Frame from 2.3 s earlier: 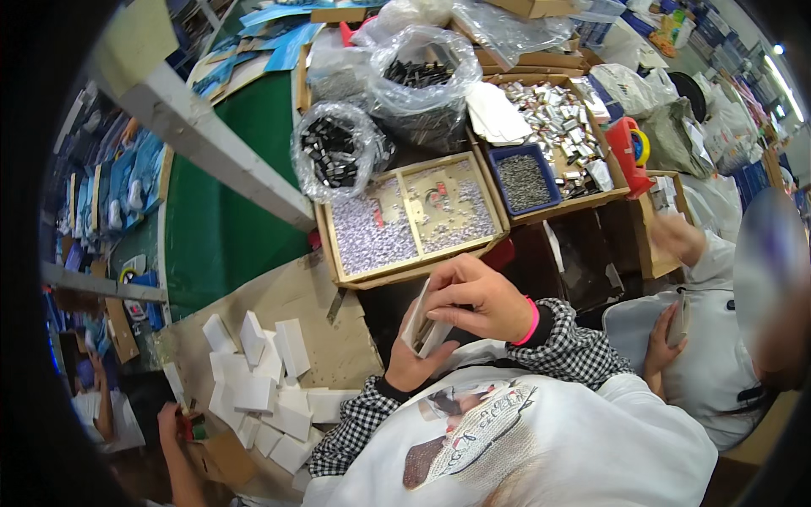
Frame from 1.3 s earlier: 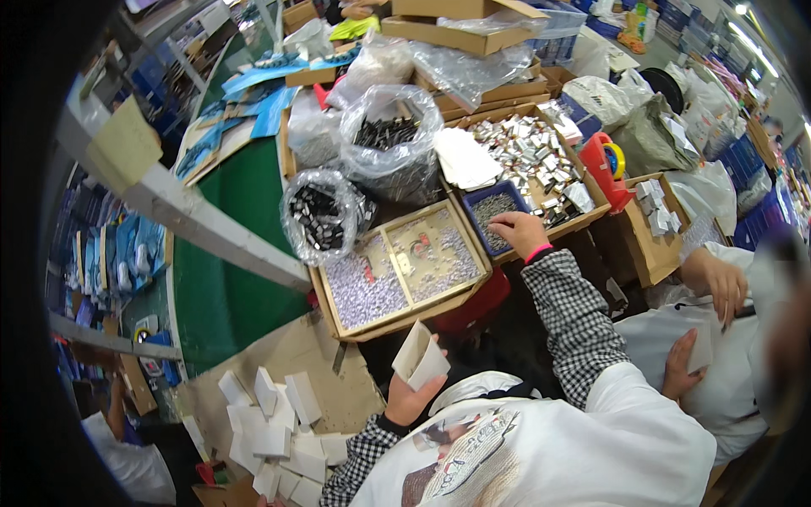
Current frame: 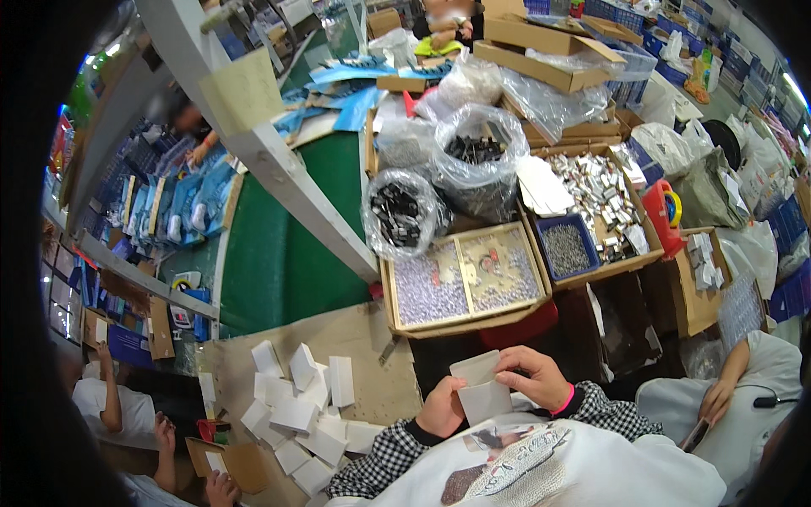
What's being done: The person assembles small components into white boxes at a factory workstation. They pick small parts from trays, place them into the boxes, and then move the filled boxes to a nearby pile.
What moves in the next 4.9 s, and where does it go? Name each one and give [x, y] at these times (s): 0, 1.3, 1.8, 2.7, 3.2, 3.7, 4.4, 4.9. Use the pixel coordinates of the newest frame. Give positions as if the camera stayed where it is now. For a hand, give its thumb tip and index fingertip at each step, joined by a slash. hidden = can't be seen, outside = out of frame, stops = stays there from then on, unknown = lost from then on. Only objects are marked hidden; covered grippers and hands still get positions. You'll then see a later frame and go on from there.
small white cardboard box: [482, 390] [501, 386] [511, 390] stops
left hand: [463, 381]/[486, 366] [494, 382]/[476, 345] [509, 386]/[487, 343] [503, 388]/[484, 349] [517, 398]/[490, 350] [514, 394]/[496, 354] [500, 398]/[498, 377] [499, 380]/[498, 373]
right hand: [501, 378]/[499, 371] [512, 373]/[502, 362] [521, 370]/[513, 362] [534, 370]/[521, 359] [534, 367]/[524, 359] [534, 379]/[526, 360] [528, 386]/[523, 371] [542, 355]/[534, 350]

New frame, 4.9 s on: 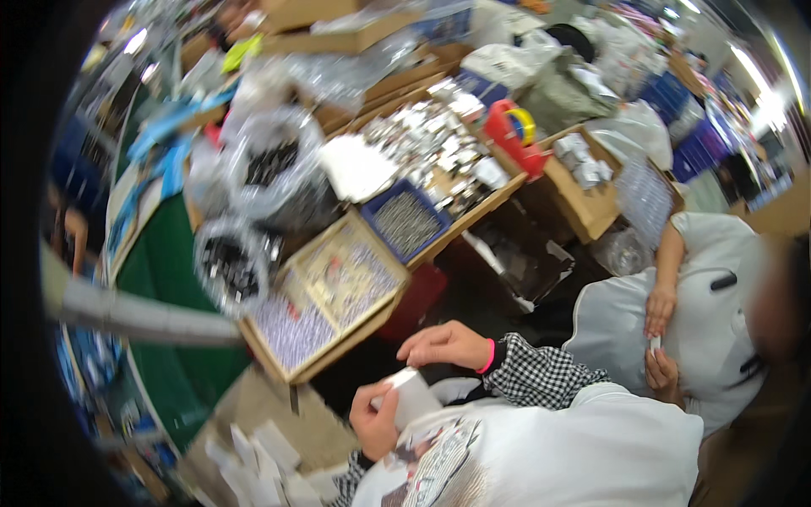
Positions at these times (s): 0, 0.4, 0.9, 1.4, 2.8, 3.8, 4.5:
small white cardboard box: [409, 397] [396, 389] [399, 379] [398, 384] [381, 393] [334, 405] hidden
piece of clear tape: hidden hidden [538, 145] [543, 160] [382, 382] hidden hidden
left hand: [393, 394]/[388, 388] [378, 379]/[374, 369] [382, 368]/[378, 359] [380, 373]/[374, 362] [387, 398]/[363, 384] [321, 403]/[304, 398] [283, 436]/[256, 435]
right hand: [423, 352]/[412, 349] [553, 162]/[549, 162] [543, 145]/[542, 150] [553, 162]/[549, 160] [384, 375]/[392, 363] [394, 380]/[391, 369] [392, 374]/[392, 372]

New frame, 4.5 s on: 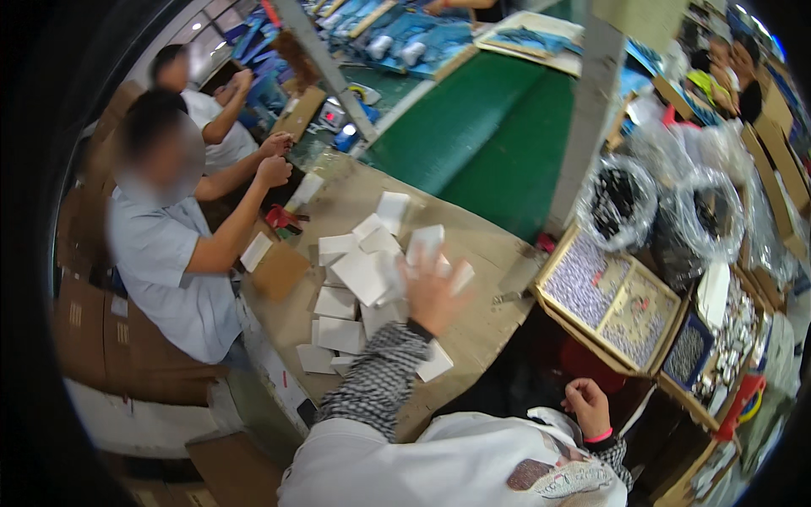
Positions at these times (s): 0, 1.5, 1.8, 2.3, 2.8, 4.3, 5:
small white cardboard box: hidden [703, 285] [715, 302] [617, 369] [597, 392] [601, 396] [585, 389]
left hand: [467, 292]/[460, 262] [543, 333]/[555, 311] [575, 332]/[581, 308] [597, 405]/[636, 359] [560, 424]/[605, 388] [578, 403]/[592, 386] [571, 380]/[584, 356]
right hand: [569, 390]/[570, 388] [710, 301]/[710, 309] [720, 333]/[712, 332] [629, 386]/[638, 372] [597, 417]/[620, 407] [616, 400]/[625, 378] [602, 395]/[620, 371]

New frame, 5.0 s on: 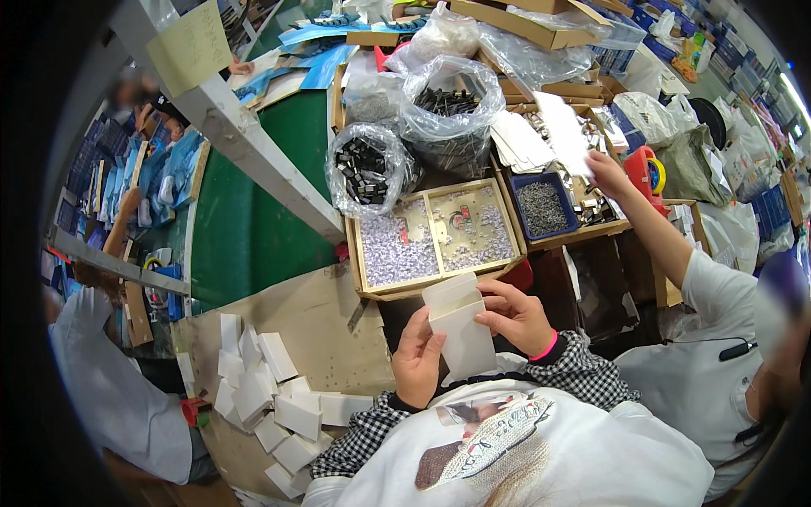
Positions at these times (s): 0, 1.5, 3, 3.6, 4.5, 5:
small white cardboard box: [461, 330] [478, 346] [466, 313] [482, 344] [497, 354] [487, 349]
left hand: [441, 335]/[432, 309] [460, 331]/[461, 325] [497, 330]/[435, 287] [472, 335]/[460, 303] [489, 351]/[488, 320] [477, 335]/[470, 310]
right hand: [481, 320]/[476, 289] [492, 322]/[486, 309] [469, 310]/[458, 283] [485, 325]/[487, 299] [525, 319]/[514, 318] [506, 323]/[500, 308]

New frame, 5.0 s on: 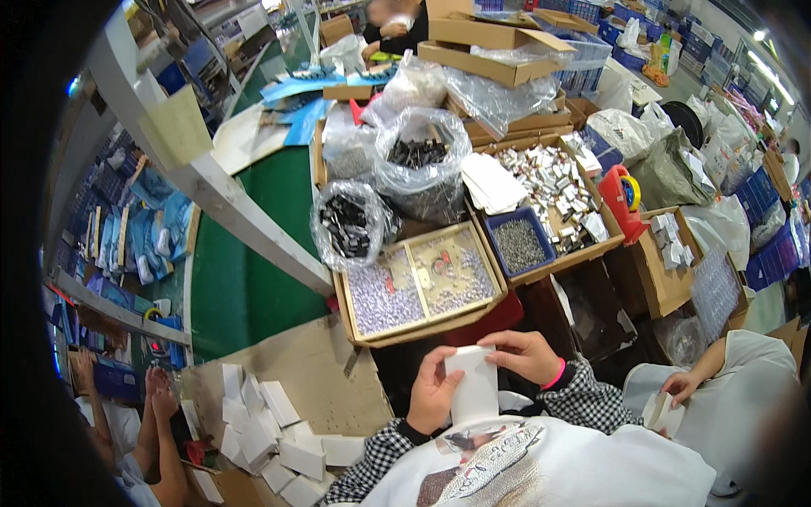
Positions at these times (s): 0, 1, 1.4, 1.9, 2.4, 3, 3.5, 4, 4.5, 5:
small white cardboard box: [473, 384] [454, 380] [465, 362] [467, 358] [463, 360] [453, 349] [441, 354] [439, 355] [443, 352] [442, 370]
piece of clear tape: hidden hidden hidden [640, 223] [638, 231] [509, 286] [447, 343] [444, 352] hidden hidden
left hand: [462, 373]/[453, 350] [441, 360]/[442, 344] [452, 342]/[452, 328] [454, 338]/[456, 325] [451, 341]/[450, 327] [436, 334]/[425, 320] [441, 364]/[426, 342] [444, 369]/[439, 343] [441, 368]/[436, 347] [417, 351]/[409, 342]
right hand: [489, 359]/[482, 345] [618, 250]/[610, 250] [642, 221]/[640, 225] [651, 224]/[648, 225] [645, 236]/[641, 234] [523, 285]/[516, 277] [458, 338]/[463, 327] [453, 347]/[461, 337] [445, 350]/[457, 338] [438, 366]/[441, 346]

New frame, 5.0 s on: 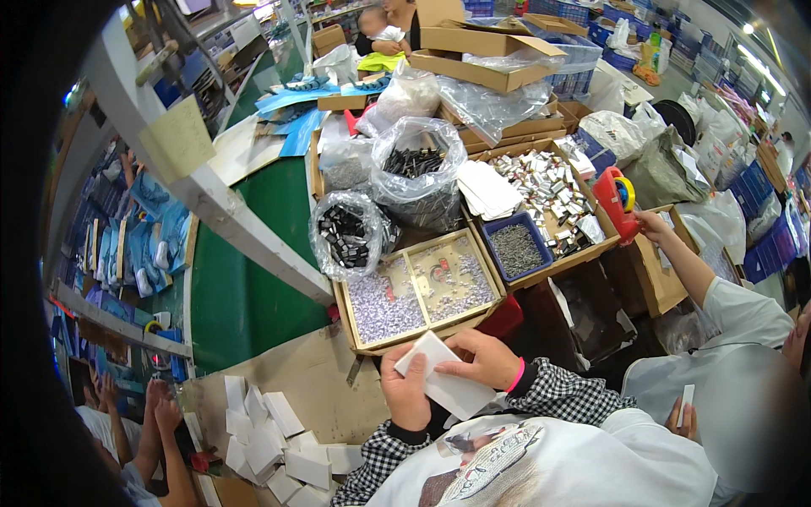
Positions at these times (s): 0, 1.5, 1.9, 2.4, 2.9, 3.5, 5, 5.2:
small white cardboard box: [445, 375] [452, 360] [451, 356] [441, 360] [452, 356] [447, 356] [446, 385] [440, 382]
small printed paper slip: [590, 229] [588, 229] [571, 205] [564, 213] [554, 244] [559, 237] [439, 368] hidden
left hand: [420, 357]/[411, 349] [472, 390]/[446, 337] [471, 385]/[446, 333] [464, 388]/[436, 337] [473, 381]/[445, 334] [470, 382]/[438, 335] [424, 396]/[462, 366] [425, 393]/[459, 362]
right hand: [441, 371]/[443, 351] [595, 223]/[595, 221] [575, 215]/[578, 201] [567, 216]/[567, 213] [563, 254]/[551, 235] [561, 243]/[559, 227] [452, 356]/[443, 338] [452, 374]/[441, 358]

